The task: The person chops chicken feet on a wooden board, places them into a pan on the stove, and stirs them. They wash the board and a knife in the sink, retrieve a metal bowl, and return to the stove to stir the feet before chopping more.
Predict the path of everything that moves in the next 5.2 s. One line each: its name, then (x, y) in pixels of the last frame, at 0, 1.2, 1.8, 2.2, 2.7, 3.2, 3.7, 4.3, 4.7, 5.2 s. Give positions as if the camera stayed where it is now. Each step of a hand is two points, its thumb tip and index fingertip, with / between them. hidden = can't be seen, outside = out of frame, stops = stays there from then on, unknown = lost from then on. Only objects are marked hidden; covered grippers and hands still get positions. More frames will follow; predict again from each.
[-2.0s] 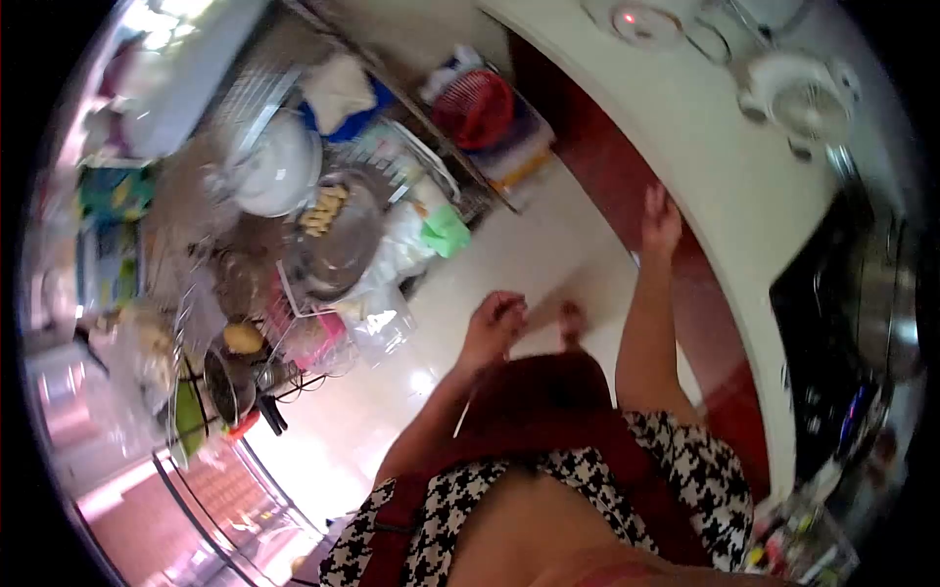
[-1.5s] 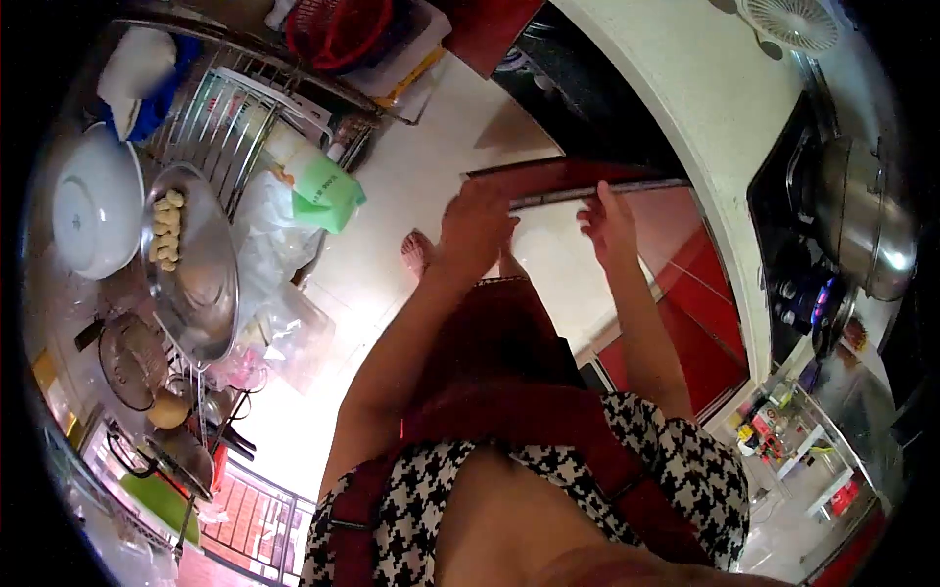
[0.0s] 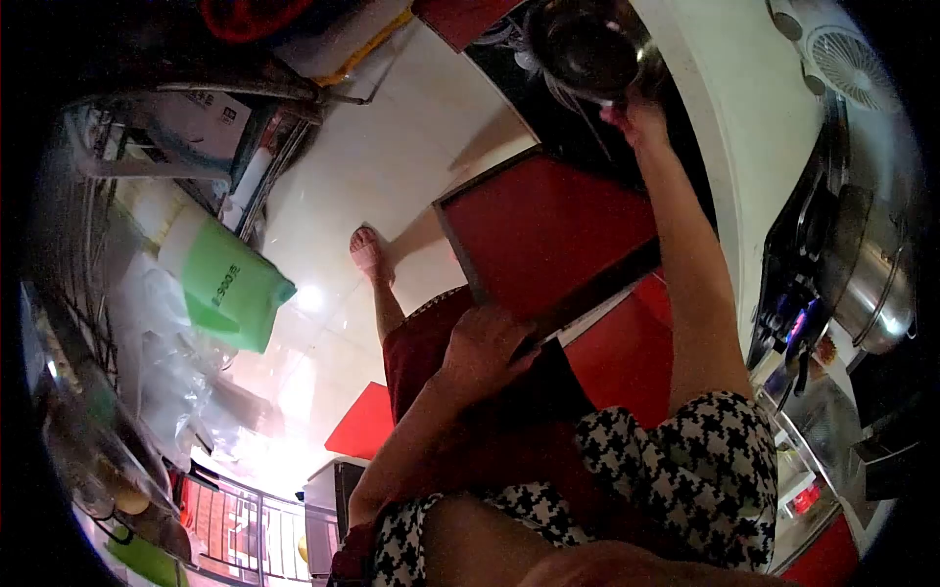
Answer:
red cabinet door: (555, 235) (482, 155) (487, 135) (495, 164) (506, 214) (495, 216) (500, 223) (505, 225) stops
deep steel bowl: (590, 47) (697, 261) (708, 295) (627, 241) (516, 66) hidden hidden hidden hidden hidden
left hand: (531, 353)/(528, 326) (441, 144)/(427, 141) (410, 117)/(398, 108) (424, 202)/(424, 189) (489, 301)/(479, 279) (498, 307)/(490, 283) (506, 322)/(497, 298) (507, 327)/(502, 301) (503, 322)/(502, 302) (513, 331)/(516, 313)
right hand: (625, 80)/(613, 81) (691, 312)/(683, 295) (692, 332)/(691, 324) (658, 291)/(650, 270) (552, 96)/(559, 92) outside (599, 76)/(575, 50) (608, 77)/(586, 61) (627, 71)/(610, 57) (544, 93)/(544, 84)

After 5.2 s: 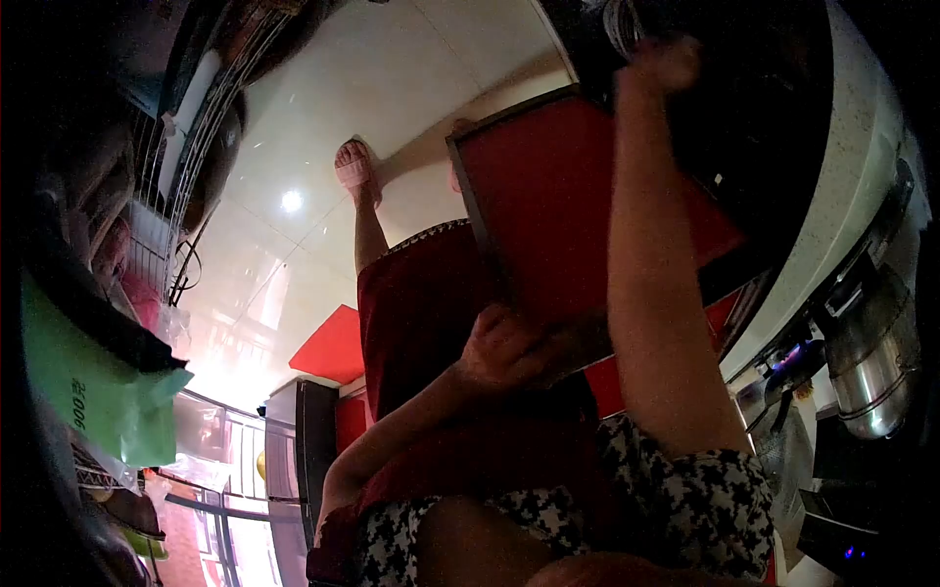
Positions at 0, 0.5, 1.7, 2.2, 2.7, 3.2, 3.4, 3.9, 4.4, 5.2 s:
red cabinet door: (570, 210) (573, 227) (614, 221) (645, 173) (686, 102) (682, 163) (690, 208) (690, 208) hidden hidden
wide-rimmed steel bowl: hidden hidden (505, 32) (750, 459) (712, 487) (655, 503) (644, 489) (649, 459) (653, 451) (653, 451)
black-handled metal spatula: (752, 421) (752, 421) (752, 421) (752, 421) (752, 421) (752, 421) (752, 421) (752, 421) (752, 421) (758, 439)
chopped chicken feet: (780, 392) (780, 392) (780, 392) (780, 392) (780, 392) (780, 392) (780, 392) (780, 392) (780, 392) (789, 412)
left hand: (547, 359)/(560, 343) (546, 372)/(558, 354) (540, 366)/(541, 354) (543, 292)/(530, 245) (705, 25)/outside (801, 69)/(773, 42) (725, 210)/(708, 178) (732, 440)/(734, 423) (773, 431)/(759, 429) (761, 436)/(759, 431)
right hand: (662, 59)/(661, 47) (656, 49)/(667, 45) (509, 79)/(524, 61) (692, 529)/(707, 541) (640, 528)/(656, 536) (623, 521)/(628, 527) (623, 501)/(627, 506) (634, 465)/(635, 470) (740, 452)/(741, 458) (736, 463)/(741, 459)

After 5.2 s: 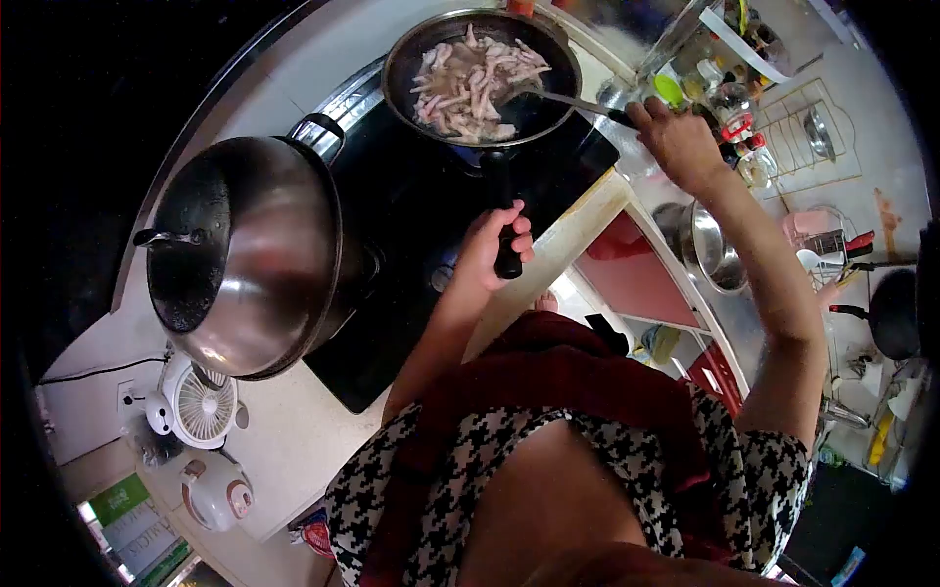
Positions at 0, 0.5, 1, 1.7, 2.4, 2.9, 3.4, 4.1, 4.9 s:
black-handled metal spatula: (576, 103) (588, 50) (561, 95) (546, 103) (546, 103) (566, 114) (565, 79) (546, 113) (559, 120)
right hand: (654, 131)/(643, 114) (629, 66)/(639, 63) (643, 128)/(630, 101) (620, 149)/(604, 117) (625, 150)/(591, 110) (644, 164)/(620, 130) (597, 115)/(600, 114) (613, 158)/(599, 115) (646, 177)/(626, 135)

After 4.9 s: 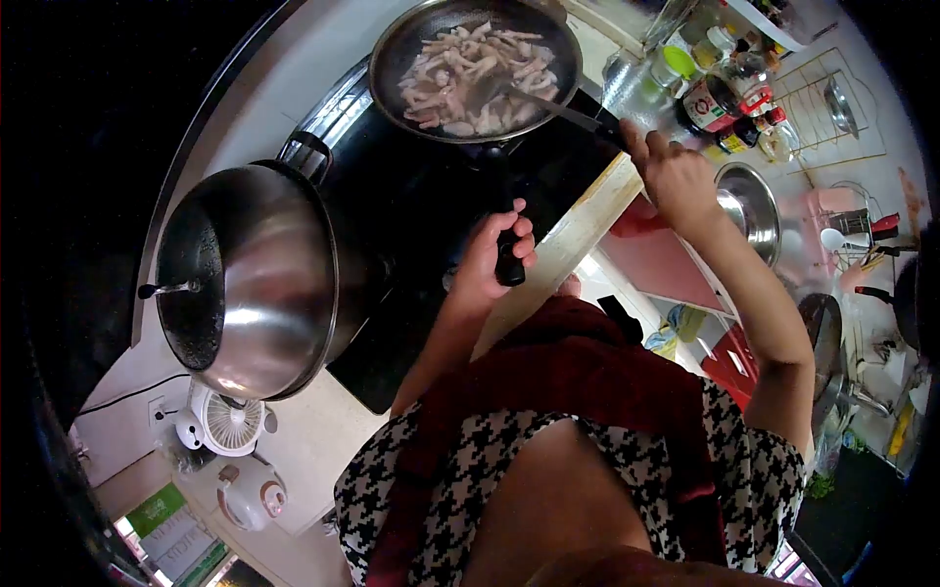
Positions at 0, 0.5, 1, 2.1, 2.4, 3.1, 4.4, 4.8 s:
black-handled metal spatula: (558, 109) (621, 98) (593, 125) (572, 86) (597, 116) (548, 113) (583, 97) (584, 126)
right hand: (659, 167)/(634, 121) (722, 170)/(706, 123) (678, 185)/(669, 147) (637, 145)/(630, 111) (674, 173)/(665, 135) (617, 163)/(606, 125) (651, 158)/(648, 124) (662, 185)/(657, 146)

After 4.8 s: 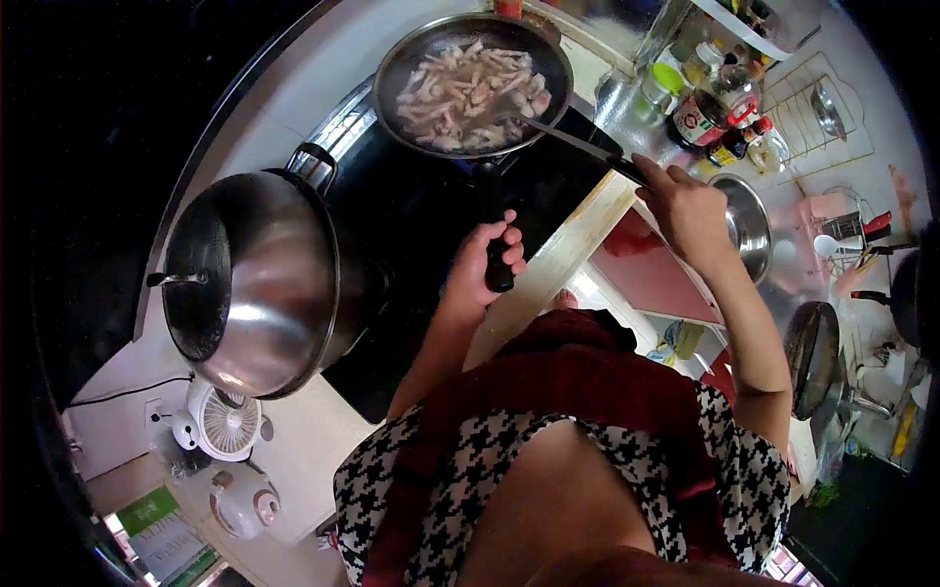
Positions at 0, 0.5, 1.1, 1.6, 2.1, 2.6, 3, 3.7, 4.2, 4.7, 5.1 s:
black-handled frying pan: (472, 85) (487, 80) (509, 75) (499, 81) (470, 89) (462, 92) (468, 91) (477, 86) stops
black-handled metal spatula: (570, 139) (592, 101) (610, 66) (583, 93) (561, 105) (523, 81) (510, 55) (539, 36) (533, 42) (540, 101) (555, 95)
chopped chicken feet: (470, 98) (486, 92) (500, 89) (493, 92) (467, 101) (461, 105) (468, 102) stops
left hand: (498, 225)/(509, 216) (493, 224)/(508, 215) (480, 245)/(467, 229) (493, 256)/(478, 239) (501, 252)/(485, 234) stops
right hand: (645, 192)/(640, 156) (651, 149)/(647, 120) (675, 106)/(670, 94) (629, 113)/(619, 93) (621, 131)/(608, 102) (625, 103)/(590, 82) (563, 72)/(546, 50) (594, 61)/(593, 46) (584, 60)/(585, 58) (625, 126)/(610, 97) (619, 121)/(607, 97)

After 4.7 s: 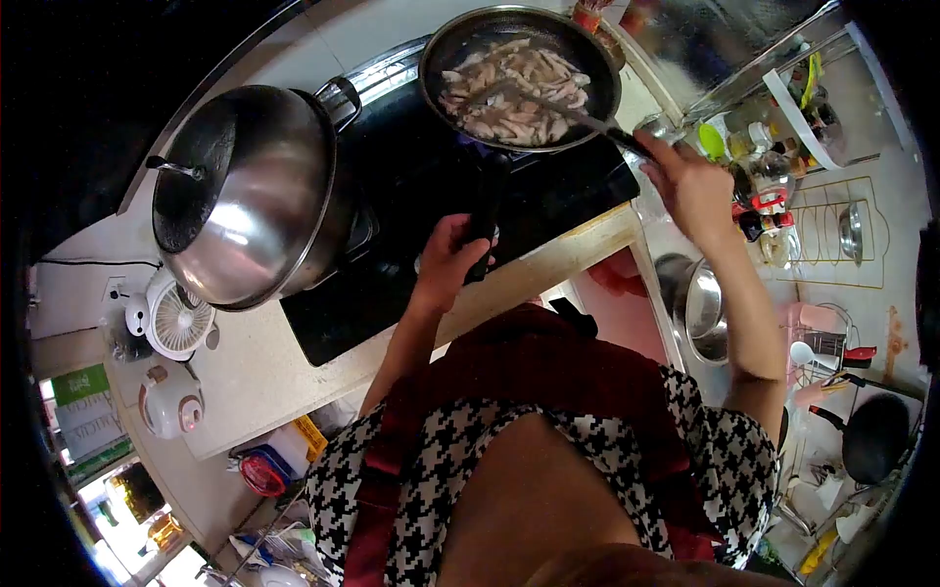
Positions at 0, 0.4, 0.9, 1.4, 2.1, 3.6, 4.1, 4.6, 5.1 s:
black-handled metal spatula: (576, 116) (593, 115) (618, 120) (633, 158) (658, 113) (644, 125) (626, 132) (640, 133) (648, 125)
chopped chicken feet: (514, 94) (518, 85) (527, 86) (559, 79) (562, 95) (542, 91) (539, 81) (607, 83) (607, 83)
left hand: (484, 242)/(478, 220) (484, 242)/(477, 218) (483, 242)/(477, 221) (481, 243)/(476, 220) (480, 243)/(478, 222) (484, 230)/(468, 207) (467, 189)/(457, 173) (540, 80)/(518, 72) (522, 53)/(502, 38)
right hand: (648, 169)/(644, 136) (645, 162)/(643, 135) (672, 183)/(674, 156) (698, 235)/(700, 201) (705, 183)/(712, 171) (721, 131)/(720, 150) (700, 157)/(690, 174) (707, 169)/(695, 183) (702, 168)/(696, 177)

